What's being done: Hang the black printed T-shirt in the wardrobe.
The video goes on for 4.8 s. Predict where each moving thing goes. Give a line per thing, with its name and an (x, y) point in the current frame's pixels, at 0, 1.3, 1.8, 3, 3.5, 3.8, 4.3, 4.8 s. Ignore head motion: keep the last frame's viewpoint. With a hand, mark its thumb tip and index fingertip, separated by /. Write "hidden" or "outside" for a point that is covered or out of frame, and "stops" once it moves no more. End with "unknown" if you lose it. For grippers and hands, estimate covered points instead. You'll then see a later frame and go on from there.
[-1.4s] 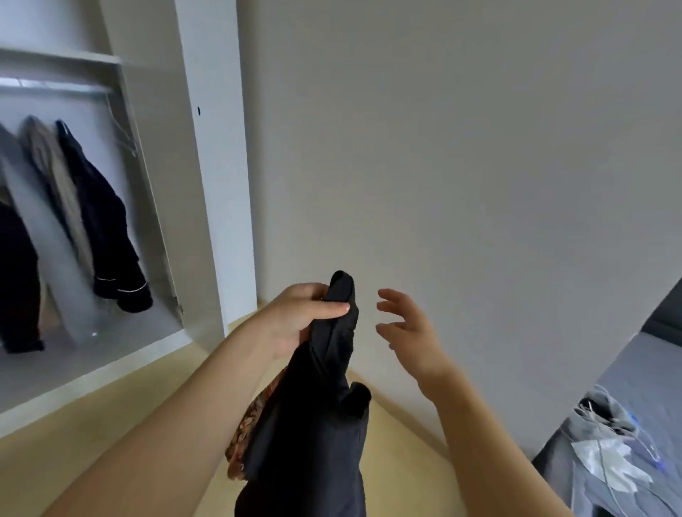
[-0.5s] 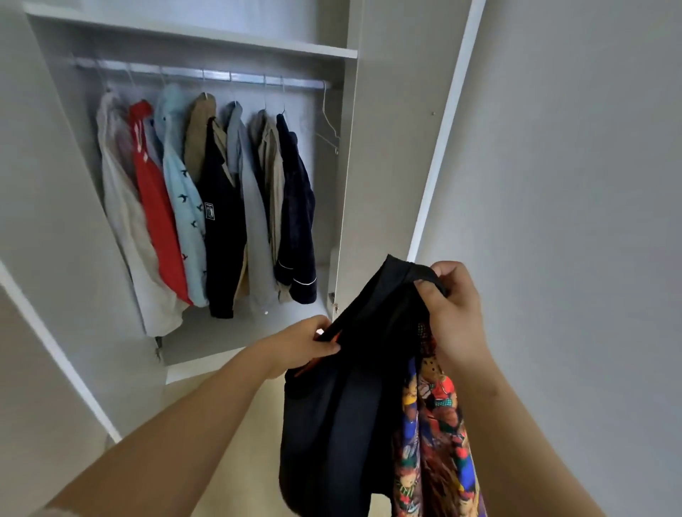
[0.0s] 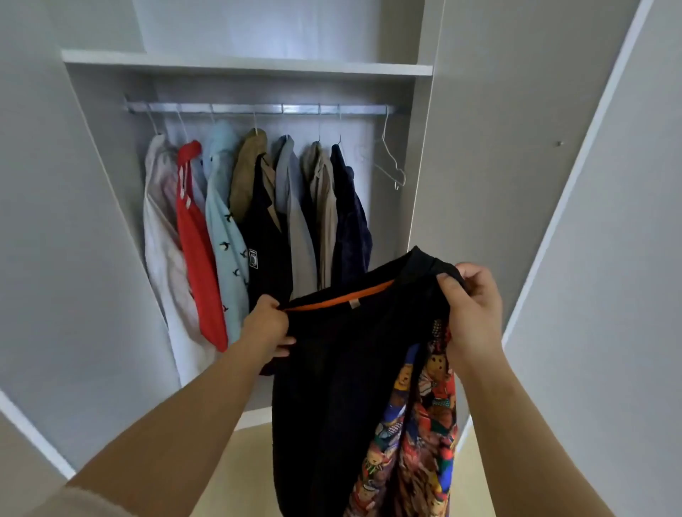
black T-shirt with printed sleeves: (346, 400) (314, 170) (340, 163) (318, 207) (342, 248) (380, 298) (448, 408) (418, 384)
white wire hanger: (388, 160) (372, 145) (386, 153) (392, 175) (447, 200) (490, 286) (557, 376) (568, 376)
left hand: (277, 316)/(285, 306) (283, 113)/(275, 104) (304, 115)/(301, 112) (299, 144)/(301, 141) (333, 167)/(337, 164) (380, 210)/(377, 207) (464, 274)/(464, 273) (440, 249)/(450, 251)
right hand: (439, 274)/(446, 275) (369, 156)/(368, 144) (379, 166)/(386, 152) (372, 201)/(365, 198) (407, 232)/(400, 227) (463, 265)/(467, 255) (601, 350)/(577, 354) (610, 363)/(589, 368)

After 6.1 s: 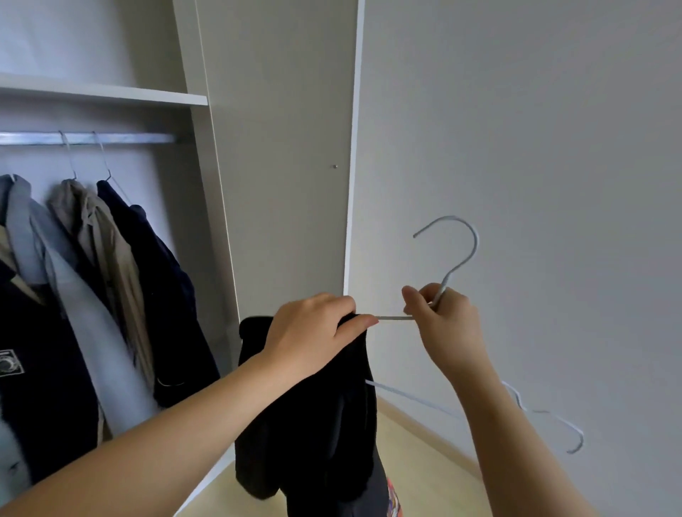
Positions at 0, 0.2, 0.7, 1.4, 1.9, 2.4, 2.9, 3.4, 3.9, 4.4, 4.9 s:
black T-shirt with printed sleeves: (314, 432) (325, 441) (299, 453) (276, 416) (266, 410) (256, 413) (219, 440) (210, 464) (245, 457) (274, 476) (310, 491)
white wire hanger: (426, 330) (416, 303) (388, 286) (345, 234) (291, 240) (265, 261) (209, 272) (203, 302) (242, 292) (293, 315) (352, 355)
left hand: (377, 313)/(339, 322) (371, 291)/(349, 306) (338, 279)/(314, 286) (292, 238)/(280, 253) (232, 238)/(227, 256) (221, 260)/(214, 278) (206, 267)/(182, 277) (194, 292)/(172, 308) (236, 285)/(218, 297) (289, 311)/(272, 327) (301, 369)/(292, 364)
right hand: (407, 286)/(406, 313) (408, 304)/(424, 288) (339, 337)/(341, 329) (365, 378)/(367, 373) (399, 317)/(412, 305) (397, 313)/(409, 295) (402, 335)/(400, 318) (379, 321)/(378, 308) (368, 293)/(385, 300) (328, 341)/(355, 338) (358, 373)/(366, 361)

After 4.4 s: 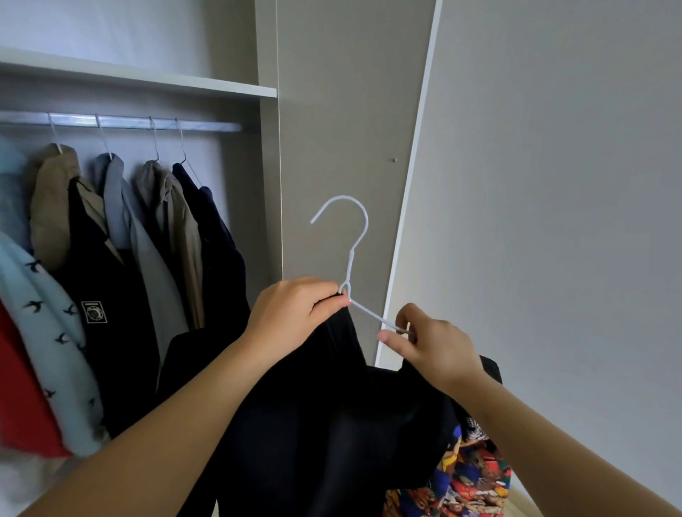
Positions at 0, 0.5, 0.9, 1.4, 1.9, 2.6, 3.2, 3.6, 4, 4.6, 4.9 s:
black T-shirt with printed sleeves: (320, 442) (351, 463) (343, 475) (311, 462) (294, 460) (316, 459) (344, 476) (334, 475) (316, 429) (263, 296) (243, 248)
white wire hanger: (346, 298) (401, 340) (409, 352) (346, 323) (311, 321) (348, 331) (382, 350) (367, 354) (327, 312) (252, 215) (226, 174)
left hand: (344, 293)/(327, 307) (350, 349)/(340, 345) (328, 348)/(325, 353) (303, 320)/(294, 337) (311, 313)/(300, 332) (347, 325)/(330, 342) (361, 349)/(360, 356) (345, 357)/(348, 359) (279, 326)/(291, 315) (226, 235)/(235, 234) (220, 196)/(222, 191)
right hand: (377, 327)/(403, 328) (403, 362)/(412, 352) (415, 372)/(424, 367) (428, 369)/(415, 354) (416, 378)/(415, 348) (434, 356)/(414, 345) (394, 346)/(409, 368) (374, 366)/(381, 379) (337, 327)/(336, 340) (276, 242)/(276, 245) (257, 206)/(256, 202)

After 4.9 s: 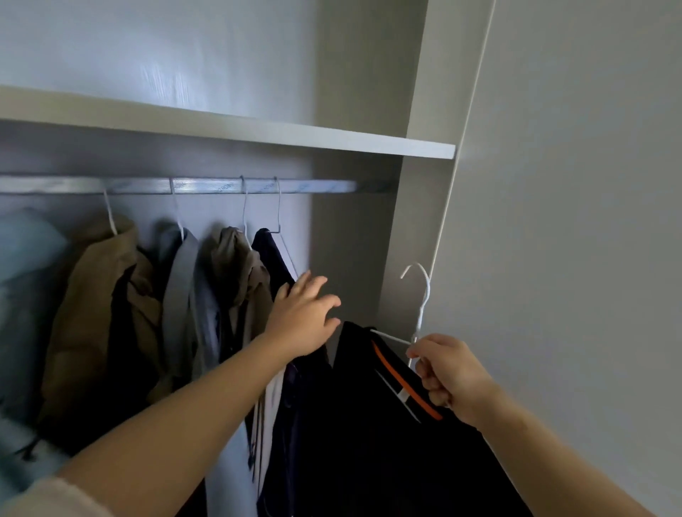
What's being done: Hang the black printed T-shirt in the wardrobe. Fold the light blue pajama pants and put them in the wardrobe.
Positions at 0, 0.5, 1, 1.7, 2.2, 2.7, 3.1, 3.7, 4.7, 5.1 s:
black T-shirt with printed sleeves: (394, 458) (362, 361) (347, 291) (346, 305) (344, 319) (331, 353) (322, 376) hidden hidden hidden
white wire hanger: (410, 352) (365, 259) (346, 204) (333, 222) (334, 224) (317, 238) (317, 238) hidden hidden hidden
navy pajama top on a hanger: (293, 378) (274, 345) (284, 325) (303, 327) (299, 333) (293, 371) (278, 375) hidden hidden hidden
left hand: (338, 314)/(338, 300) (280, 274)/(269, 269) (299, 263)/(297, 264) (311, 255)/(309, 253) (304, 263)/(301, 254) (304, 313)/(303, 302) (349, 455)/(358, 451) unknown
right hand: (411, 355)/(417, 355) (373, 276)/(373, 272) (346, 211)/(340, 215) (338, 237)/(327, 231) (338, 255)/(339, 243) (340, 316)/(342, 292) (381, 462)/(389, 439) unknown

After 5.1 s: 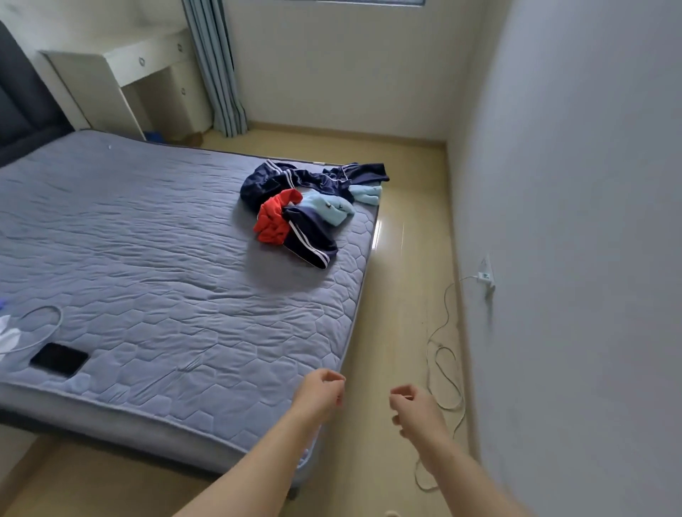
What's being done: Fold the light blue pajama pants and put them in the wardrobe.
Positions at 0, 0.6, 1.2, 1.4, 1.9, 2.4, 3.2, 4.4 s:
light blue pajama pants: (330, 207) (330, 207) (330, 207) (330, 207) (330, 207) (316, 198) (306, 142) (320, 135)
left hand: (337, 382)/(347, 379) (373, 276)/(380, 271) (324, 193)/(329, 188) (313, 186)/(318, 180) (307, 195)/(309, 192) (316, 198)/(313, 204) (303, 117)/(303, 114) (320, 108)/(321, 110)
right hand: (391, 396)/(385, 392) (418, 280)/(414, 277) (360, 190)/(357, 191) (348, 183)/(345, 184) (329, 185)/(326, 187) (323, 185)/(313, 185) (317, 117)/(313, 134) (307, 100)/(309, 102)

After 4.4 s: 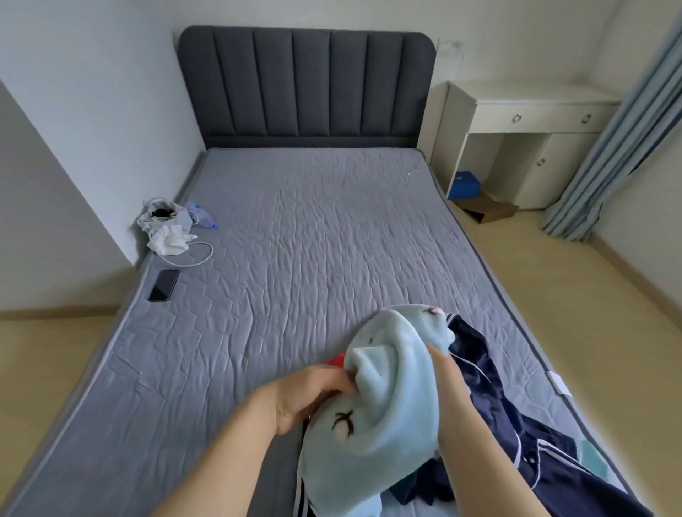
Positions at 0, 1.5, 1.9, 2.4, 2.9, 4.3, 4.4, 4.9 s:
light blue pajama pants: (378, 410) (147, 163) (222, 348) (220, 386) (214, 387) (205, 346) (197, 333) (81, 187)
left hand: (360, 398)/(375, 398) outside/(51, 12) (166, 292)/(171, 288) (161, 327)/(186, 296) (191, 339)/(181, 270) (110, 242)/(145, 226) (96, 218)/(129, 198) outside
right hand: (406, 343)/(410, 349) (161, 27)/(194, 27) (258, 337)/(245, 333) (215, 348)/(194, 302) (207, 305)/(195, 302) (168, 291)/(194, 270) (175, 295)/(196, 273) outside

